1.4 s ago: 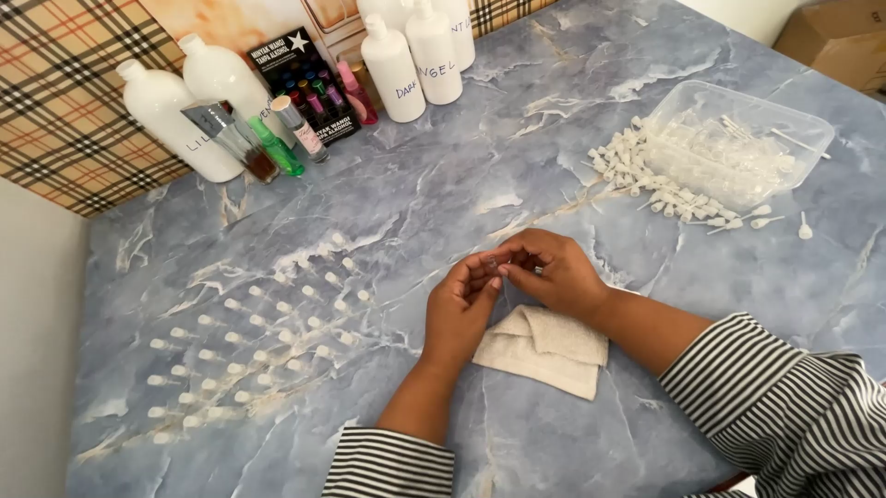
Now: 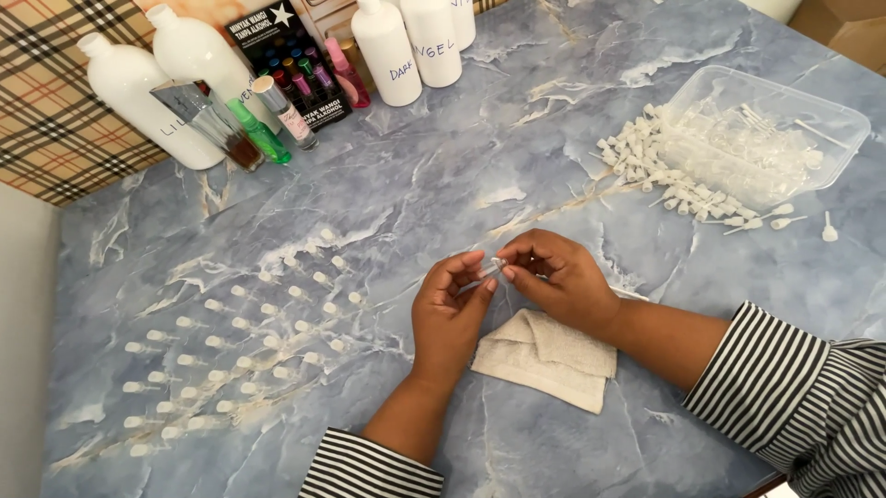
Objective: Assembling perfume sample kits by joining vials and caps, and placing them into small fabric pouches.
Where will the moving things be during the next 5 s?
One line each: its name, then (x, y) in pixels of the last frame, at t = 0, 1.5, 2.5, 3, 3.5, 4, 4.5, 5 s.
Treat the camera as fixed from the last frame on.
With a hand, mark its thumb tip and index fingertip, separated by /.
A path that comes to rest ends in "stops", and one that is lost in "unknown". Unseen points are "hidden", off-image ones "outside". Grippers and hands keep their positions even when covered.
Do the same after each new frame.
cream cloth: (548, 358) (548, 358) (523, 331) (510, 310) (515, 309) stops
right hand: (505, 269)/(501, 258) (501, 276)/(494, 245) (519, 309)/(515, 296) (510, 278)/(512, 261) (517, 271)/(517, 259) (520, 267)/(529, 255) (508, 290)/(508, 258) (512, 279)/(515, 260)

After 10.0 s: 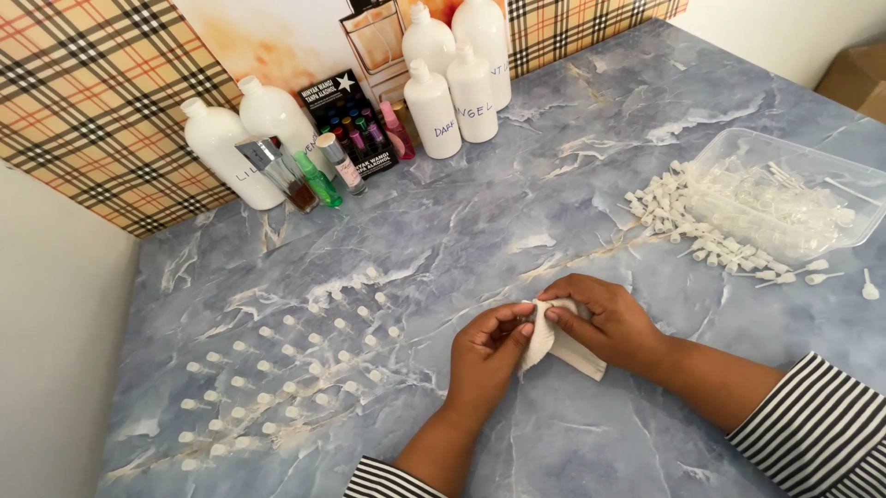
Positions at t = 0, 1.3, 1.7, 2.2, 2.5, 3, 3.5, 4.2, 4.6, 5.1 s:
cream cloth: (558, 343) (556, 353) (558, 355) (559, 352) (557, 357) (555, 392) (566, 395) (563, 390) (563, 418) (566, 414)
small clear glass vial: (525, 317) (523, 314) (526, 316) (527, 321) (519, 312) (510, 307) (513, 307) (518, 311) stops
left hand: (531, 326)/(532, 308) (520, 323)/(515, 302) (525, 320)/(521, 301) (534, 327)/(530, 311) (518, 318)/(517, 300) (506, 309)/(508, 295) (514, 314)/(508, 287) (525, 319)/(515, 294) stops
right hand: (551, 313)/(541, 297) (547, 321)/(534, 312) (546, 312)/(537, 308) (546, 311)/(536, 313) (542, 321)/(535, 317) (534, 385)/(534, 372) (541, 329)/(539, 323) (553, 321)/(557, 314) (548, 377)/(558, 373) (559, 315)/(560, 310)

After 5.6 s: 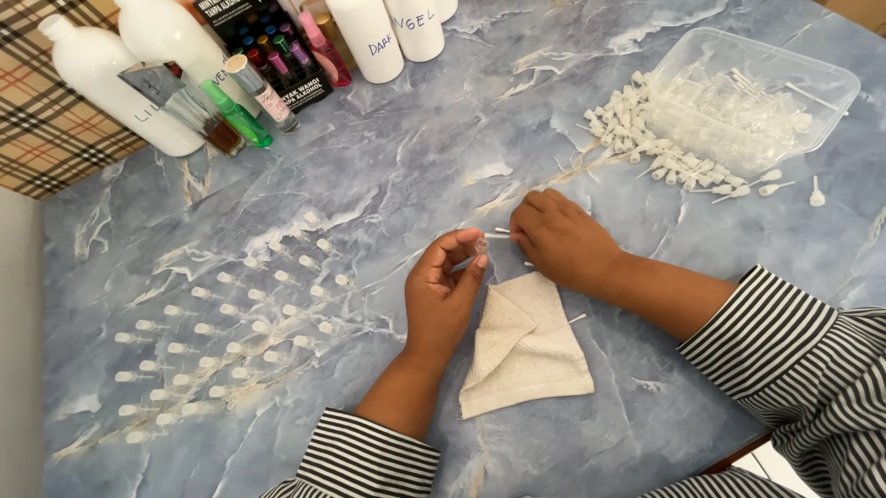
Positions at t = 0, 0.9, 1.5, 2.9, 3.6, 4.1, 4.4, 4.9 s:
white cotton swab: hidden (504, 226) (502, 228) (492, 242) stops
right hand: (515, 233)/(524, 233) (512, 223)/(525, 225) (512, 222)/(528, 226) (511, 232)/(513, 232) (509, 239)/(513, 238) (508, 239)/(515, 240) (506, 242)/(515, 243) (509, 240)/(512, 246)

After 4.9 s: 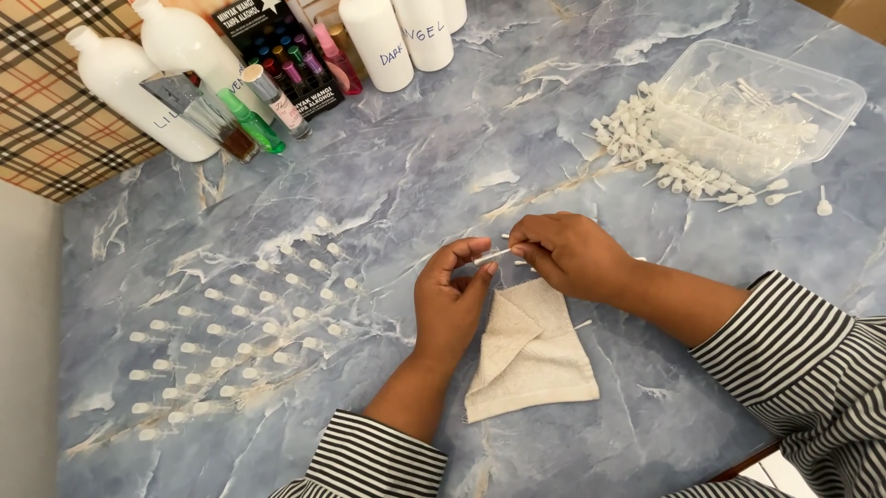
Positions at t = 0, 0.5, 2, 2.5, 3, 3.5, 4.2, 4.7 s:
small clear glass vial: (479, 261) (479, 260) (479, 258) (479, 260) (454, 248) (474, 256) stops
white cotton swab: (497, 255) (497, 253) (498, 250) (497, 254) (524, 263) (533, 266) hidden hidden
left hand: (494, 265)/(486, 244) (493, 265)/(485, 244) (492, 265)/(486, 243) (492, 266)/(485, 244) (457, 253)/(455, 229) (482, 260)/(481, 242) (483, 269)/(486, 240) (488, 274)/(477, 231)
right hand: (513, 246)/(516, 252) (513, 246)/(523, 248) (515, 242)/(523, 246) (513, 247)/(521, 251) (525, 260)/(536, 264) (513, 273)/(495, 250) (508, 284)/(491, 256) (510, 284)/(492, 258)

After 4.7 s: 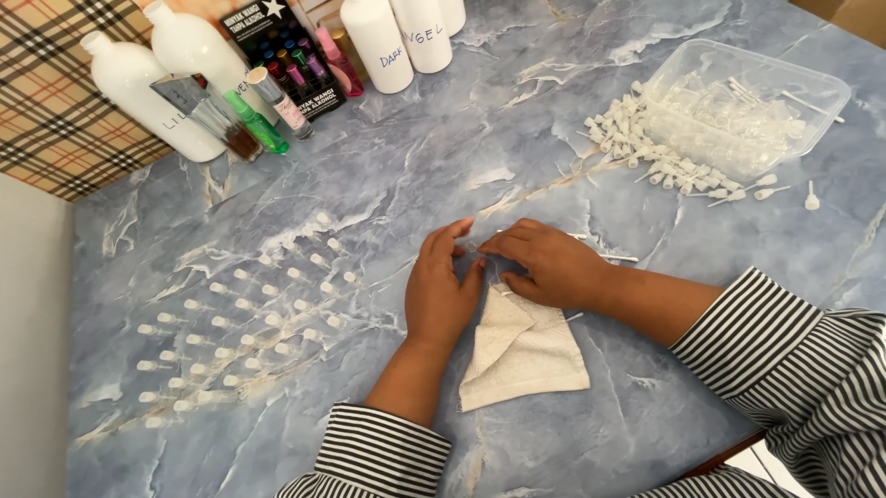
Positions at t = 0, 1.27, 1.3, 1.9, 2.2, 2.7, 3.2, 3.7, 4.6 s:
white cotton swab: hidden hidden hidden hidden hidden (520, 246) (515, 251) (496, 270) (497, 270)
left hand: (481, 265)/(470, 224) (618, 163)/(626, 147) (619, 162)/(626, 146) (603, 163)/(609, 165) (574, 239)/(572, 211) (490, 295)/(484, 262) (484, 292)/(485, 266) (480, 289)/(478, 269) (478, 289)/(476, 275)
right hand: (502, 275)/(485, 251) (649, 151)/(642, 151) (650, 150)/(644, 151) (619, 143)/(614, 122) (577, 191)/(568, 175) (529, 264)/(521, 252) (527, 253)/(514, 247) (511, 258)/(503, 260) (501, 273)/(505, 269)

